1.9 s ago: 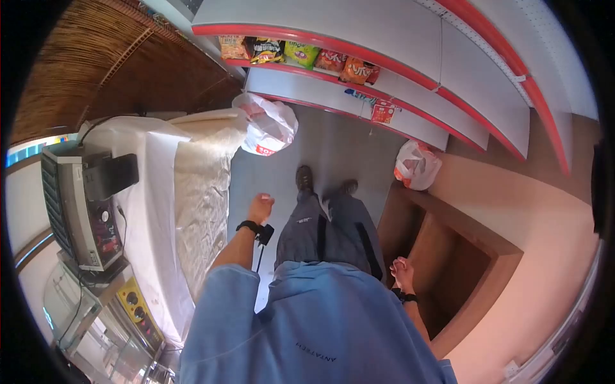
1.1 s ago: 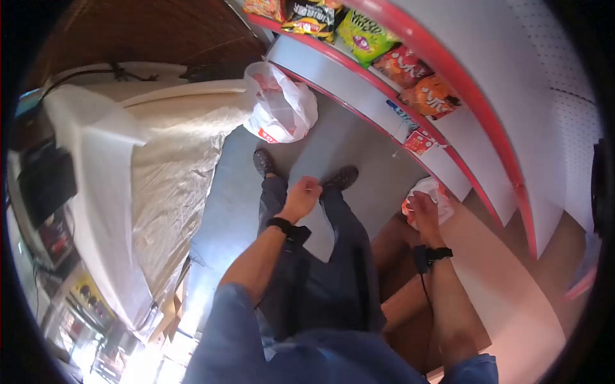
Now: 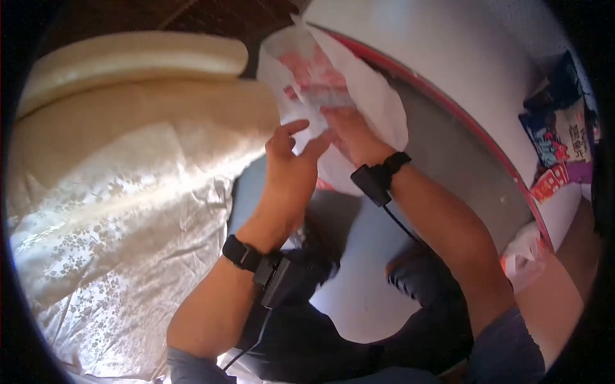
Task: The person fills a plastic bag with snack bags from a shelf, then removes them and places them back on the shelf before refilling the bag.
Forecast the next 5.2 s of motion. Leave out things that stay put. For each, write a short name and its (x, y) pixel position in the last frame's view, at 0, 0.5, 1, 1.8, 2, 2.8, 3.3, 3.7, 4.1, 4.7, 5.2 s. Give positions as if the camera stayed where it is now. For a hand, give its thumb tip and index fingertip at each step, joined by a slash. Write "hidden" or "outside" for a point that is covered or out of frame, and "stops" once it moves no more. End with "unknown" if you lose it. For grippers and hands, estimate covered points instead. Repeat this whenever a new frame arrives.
white plastic bag with orange print: (332, 98) (363, 113) (356, 128) (345, 133) (344, 134) (347, 129) (349, 126) (367, 135) (383, 141) (405, 155) (405, 155)
left hand: (324, 139)/(306, 127) (285, 100)/(272, 104) (262, 109)/(278, 103) (245, 112)/(283, 113) (250, 114)/(273, 119) unknown
right hand: (324, 113)/(321, 117) (300, 96)/(299, 68) (311, 102)/(305, 86) (382, 58)/(373, 34) (387, 62)/(379, 35) unknown

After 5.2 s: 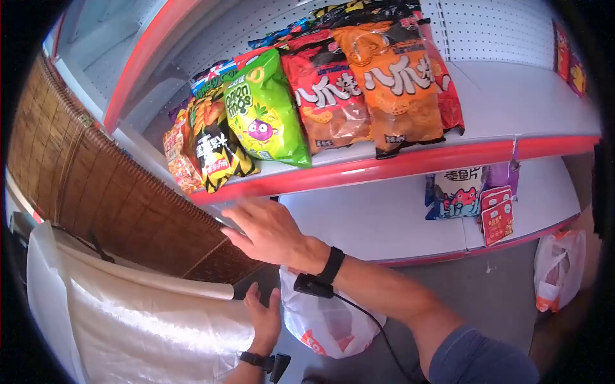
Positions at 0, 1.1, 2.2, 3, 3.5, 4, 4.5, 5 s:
bunch of orange and red snack bags: (365, 91) (366, 79) (370, 82) (291, 172) (258, 282) (322, 311) (338, 308) (342, 306)
left hand: (277, 292)/(255, 285) (380, 95)/(314, 88) (368, 93)/(345, 86) (314, 240)/(292, 210) (264, 304)/(270, 290) (319, 308)/(330, 308) (349, 315)/(352, 315) (336, 328)/(332, 317)
right hand: (229, 231)/(230, 214) (387, 90)/(447, 41) (392, 93)/(445, 45) (332, 275)/(317, 68) (271, 305)/(255, 250) (329, 295)/(329, 295) (333, 290)/(339, 275) (332, 290)/(342, 269)

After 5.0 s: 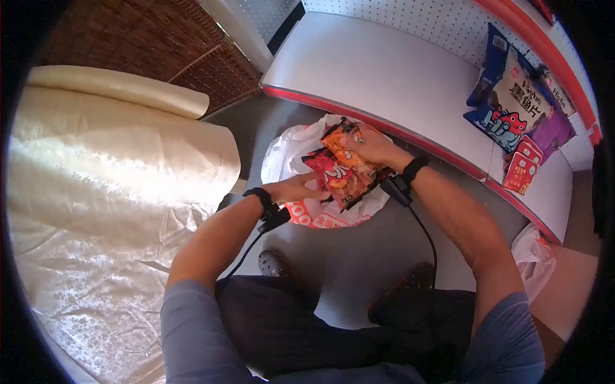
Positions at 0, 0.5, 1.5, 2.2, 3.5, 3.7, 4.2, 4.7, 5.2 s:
white plastic bag with orange print: (325, 175) (324, 176) (317, 149) (303, 135) (296, 157) (292, 151) (297, 159) (279, 166) (274, 146)
bunch of orange and red snack bags: (346, 166) (341, 163) (307, 156) (296, 153) (292, 154) (292, 154) (292, 154) (292, 154) (295, 148)
left hand: (326, 194)/(320, 178) (305, 161)/(301, 156) (209, 159)/(202, 141) (200, 146)/(188, 116) (235, 148)/(217, 117) (234, 145)/(216, 114) (231, 144)/(211, 113) (201, 156)/(183, 133) (181, 131)/(149, 92)
right hand: (340, 141)/(354, 122) (341, 140)/(357, 122) (281, 159)/(289, 140) (313, 153)/(307, 138) (333, 151)/(318, 144) (317, 117)/(298, 113) (288, 116)/(282, 109) (357, 160)/(348, 152) (378, 136)/(358, 102)

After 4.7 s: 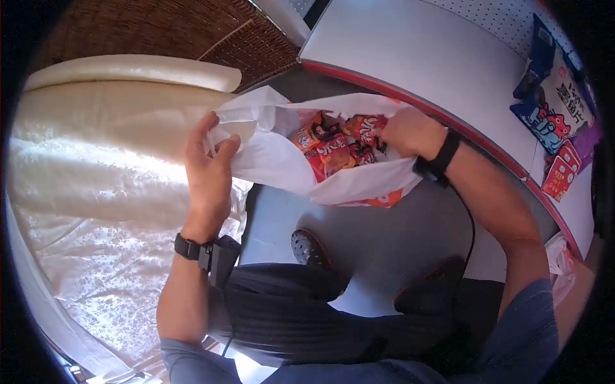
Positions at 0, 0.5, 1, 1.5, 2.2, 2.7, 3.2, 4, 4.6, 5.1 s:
white plastic bag with orange print: (322, 151) (323, 132) (340, 126) (351, 116) (435, 138) stops
bunch of orange and red snack bags: (338, 144) (341, 135) (356, 123) (360, 134) (420, 129) stops
left hand: (235, 137)/(215, 113) (211, 114)/(172, 75) (259, 131)/(236, 90) (270, 121)/(246, 70) (337, 108)/(308, 41) unknown
right hand: (401, 144)/(391, 134) (426, 122)/(405, 83) (416, 150)/(391, 110) (377, 142)/(366, 113) (384, 3)/outside unknown

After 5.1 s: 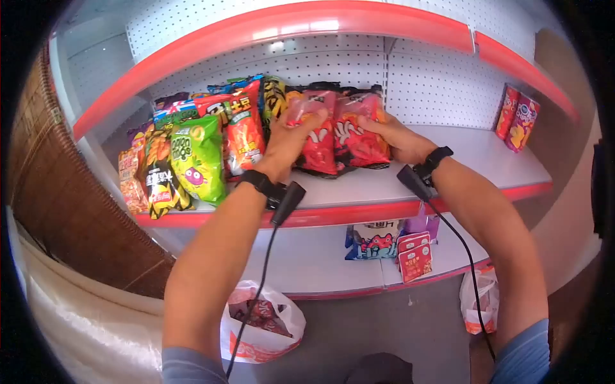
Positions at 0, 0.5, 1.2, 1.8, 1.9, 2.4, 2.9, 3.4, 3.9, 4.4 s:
white plastic bag with orange print: (261, 323) (261, 323) (261, 323) (261, 323) (261, 323) (261, 323) (228, 336) stops
bunch of pink-red, orange and yellow-black snack bags: (334, 131) (344, 141) (244, 323) (247, 344) (242, 336) (244, 328) (239, 326) (242, 326) (245, 325) (248, 322)
left hand: (325, 115)/(299, 103) (339, 139)/(321, 114) (232, 327)/(236, 316) (233, 348)/(237, 345) (226, 338)/(230, 337) (222, 332)/(225, 334) (217, 337)/(216, 334) (233, 337)/(224, 326) (236, 344)/(237, 339) (229, 330)/(224, 318)
right hand: (358, 122)/(352, 114) (372, 144)/(377, 113) (244, 329)/(243, 298) (249, 337)/(248, 318) (247, 324)/(250, 310) (245, 329)/(260, 302) (259, 340)/(249, 314) (257, 355)/(242, 318) (262, 347)/(237, 329) (255, 344)/(244, 341)

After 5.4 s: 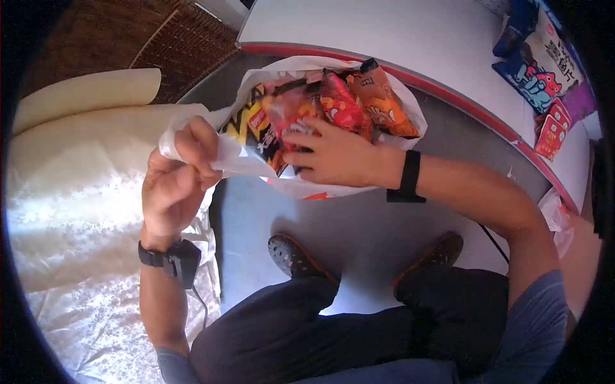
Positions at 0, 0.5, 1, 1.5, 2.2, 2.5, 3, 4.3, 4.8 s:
white plastic bag with orange print: (307, 130) (302, 134) (258, 157) (278, 147) (289, 145) (314, 138) (231, 164) (259, 156) (279, 147)
bunch of pink-red, orange and yellow-black snack bags: (317, 113) (317, 121) (311, 126) (306, 127) (314, 138) (314, 138) (285, 133) (304, 137) (301, 136)
left hand: (185, 182)/(206, 176) (174, 158)/(202, 116) (134, 158)/(162, 134) (145, 159)/(174, 137) (148, 153)/(177, 136) (166, 145)/(191, 133) (138, 144)/(163, 124) (163, 187)/(202, 144) (163, 189)/(194, 143)
right hand: (314, 169)/(301, 165) (319, 182)/(302, 147) (362, 78)/(360, 64) (367, 129)/(369, 124) (388, 120)/(384, 108) (376, 150)/(373, 118) (383, 90)/(365, 57) (367, 189)/(365, 177) (304, 198)/(274, 180)

